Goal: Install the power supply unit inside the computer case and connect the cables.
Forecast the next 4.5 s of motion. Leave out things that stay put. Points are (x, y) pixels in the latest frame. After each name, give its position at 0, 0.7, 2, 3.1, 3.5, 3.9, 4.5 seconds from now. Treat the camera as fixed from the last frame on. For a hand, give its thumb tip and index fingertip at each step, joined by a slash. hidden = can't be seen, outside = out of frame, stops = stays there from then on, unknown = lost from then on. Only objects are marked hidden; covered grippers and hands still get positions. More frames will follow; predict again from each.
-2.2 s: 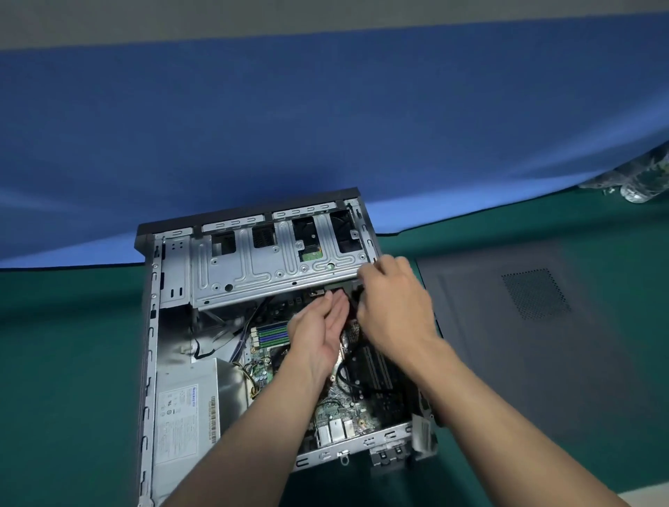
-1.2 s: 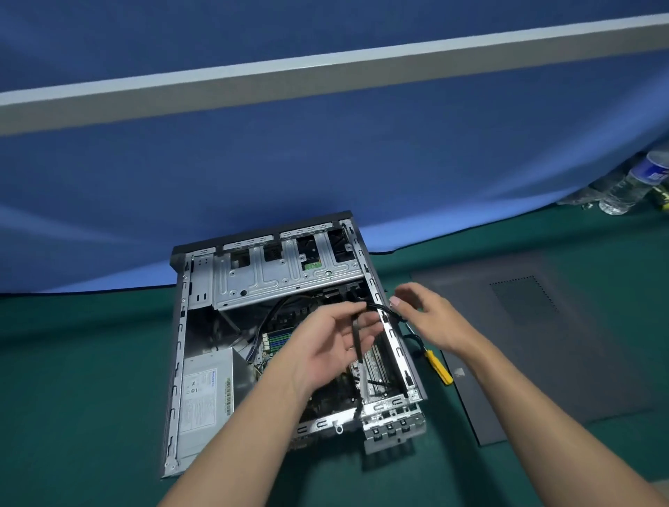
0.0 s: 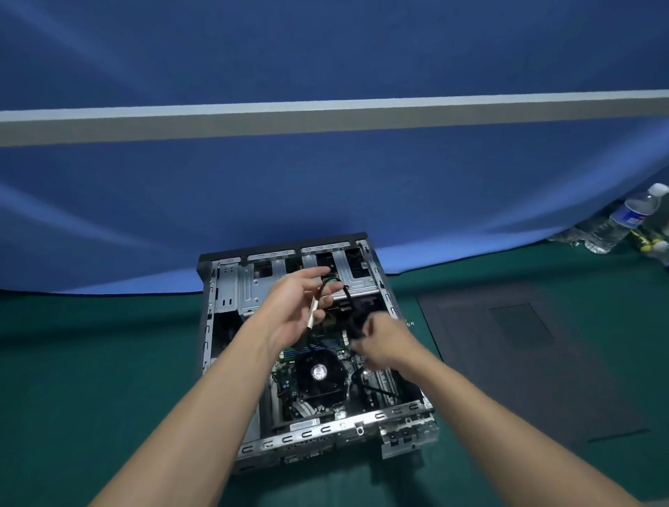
black cable with white label: (324, 293) (355, 300) (363, 308) (368, 329) stops
left hand: (319, 288)/(331, 273) (352, 289)/(358, 269) (366, 330)/(361, 331) (351, 335)/(354, 341) (351, 329)/(355, 333) stops
right hand: (354, 345)/(362, 343) (346, 347)/(342, 343) (361, 337)/(347, 336) (382, 329)/(388, 318) (382, 330)/(386, 315) (381, 331)/(386, 316) (382, 331)/(394, 340)

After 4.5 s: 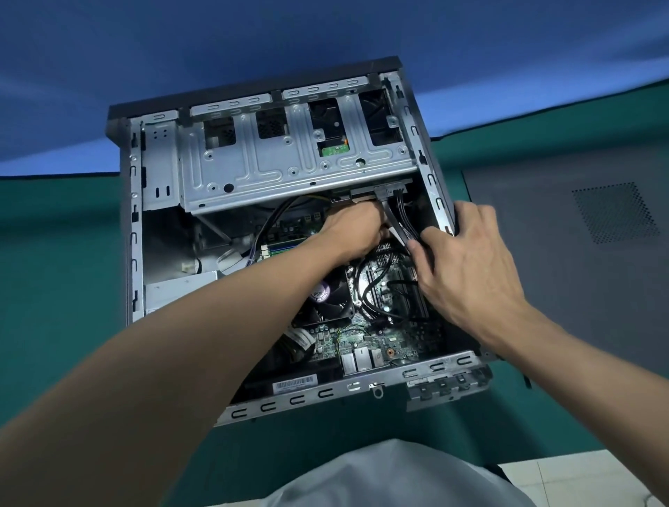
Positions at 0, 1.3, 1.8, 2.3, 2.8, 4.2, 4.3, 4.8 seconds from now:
black cable with white label: (396, 227) (392, 240) (387, 239) (386, 232) (392, 228) (394, 224) (395, 224) (388, 225)
left hand: (370, 225)/(378, 235) (364, 230)/(379, 231) (362, 224)/(368, 223) (362, 222)/(364, 217) (367, 227)/(376, 218) (376, 222)/(376, 221) (377, 219)/(379, 219) (368, 227)/(371, 222)
right hand: (417, 236)/(434, 249) (425, 240)/(446, 258) (425, 240)/(442, 262) (425, 275)/(428, 268) (393, 206)/(406, 227) (387, 199)/(402, 221) (386, 202)/(402, 222) (385, 210)/(403, 228)

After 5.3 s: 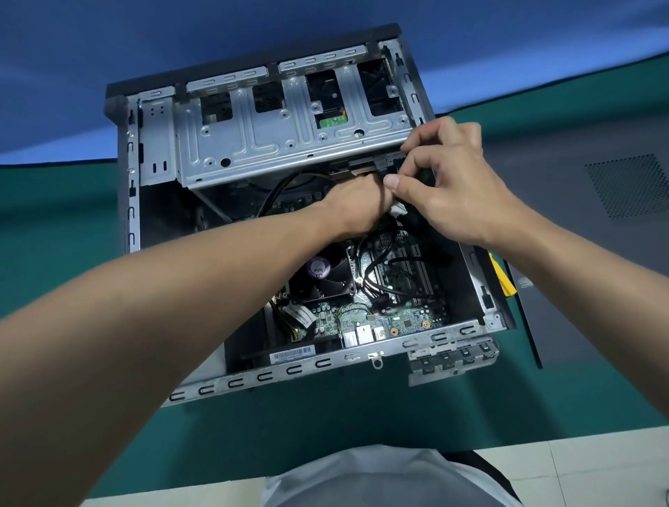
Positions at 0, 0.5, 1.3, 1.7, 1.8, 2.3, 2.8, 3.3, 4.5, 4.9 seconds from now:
black cable with white label: (398, 210) (392, 205) (390, 193) (391, 194) (393, 196) (396, 203) (386, 189) (392, 196) (396, 201) (393, 194)
left hand: (371, 202)/(377, 204) (369, 204)/(368, 203) (382, 201)/(371, 194) (376, 201)/(367, 190) (379, 204)/(371, 191) (375, 205)/(373, 203) (375, 194)/(364, 186) (382, 205)/(369, 196) (384, 205)/(380, 191) (381, 196)/(376, 187)
right hand: (381, 180)/(401, 197) (382, 181)/(402, 198) (397, 161)/(404, 180) (396, 165)/(406, 185) stops

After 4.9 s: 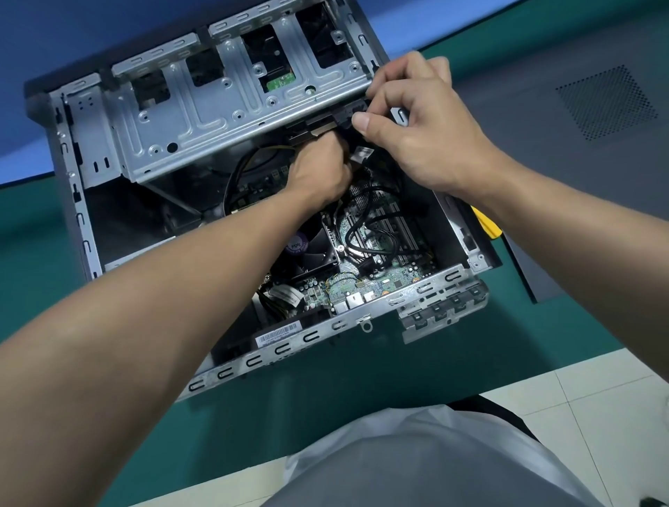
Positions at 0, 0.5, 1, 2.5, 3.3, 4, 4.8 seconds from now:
left hand: (349, 159)/(343, 151) (346, 170)/(345, 149) (355, 167)/(351, 155) (347, 164)/(350, 155) (353, 163)/(349, 164) (347, 162)/(347, 158) (347, 172)/(342, 164)

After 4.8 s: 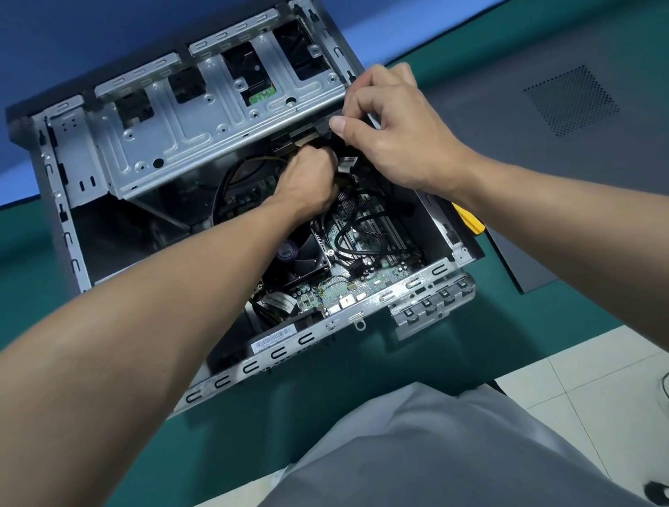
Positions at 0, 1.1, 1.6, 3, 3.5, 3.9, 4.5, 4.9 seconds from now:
black cable with white label: (347, 164) (346, 176) (352, 178) (346, 157) (308, 134) (320, 42) (336, 116) (343, 150)
second black cable with white label: hidden hidden hidden (339, 196) (203, 28) (235, 50) (256, 74) (162, 38)
left hand: (332, 178)/(327, 171) (331, 173)/(328, 177) (359, 195)/(368, 164) (345, 181)/(333, 163) (191, 10)/outside outside/(230, 8) (237, 68)/(223, 23) outside
right hand: (328, 119)/(349, 136) (324, 131)/(349, 145) (393, 218)/(366, 180) (329, 119)/(319, 113) (266, 157)/(322, 95) outside/(347, 30) (318, 35)/(274, 54) (134, 64)/(152, 73)

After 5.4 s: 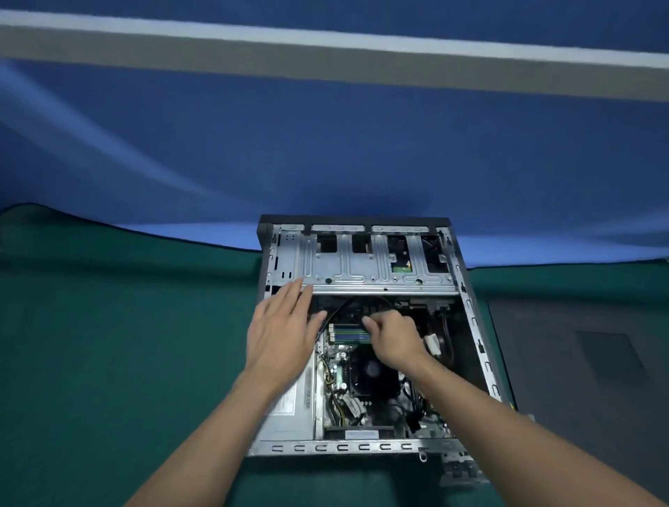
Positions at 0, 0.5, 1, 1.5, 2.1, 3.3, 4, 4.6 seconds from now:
second black cable with white label: (374, 308) (371, 308) hidden hidden (396, 346) (382, 338) (354, 324) (381, 337)
left hand: (322, 308)/(307, 282) (318, 318)/(307, 286) (315, 320)/(305, 285) (315, 318)/(305, 284) (315, 318)/(306, 284) (315, 319)/(305, 284) (318, 316)/(311, 283) (470, 290)/(437, 268)
right hand: (365, 316)/(369, 341) (370, 320)/(375, 328) (367, 311)/(379, 323) (370, 309)/(384, 310) (361, 309)/(363, 299) (366, 302)/(369, 295) (361, 322)/(363, 324) (503, 315)/(496, 309)

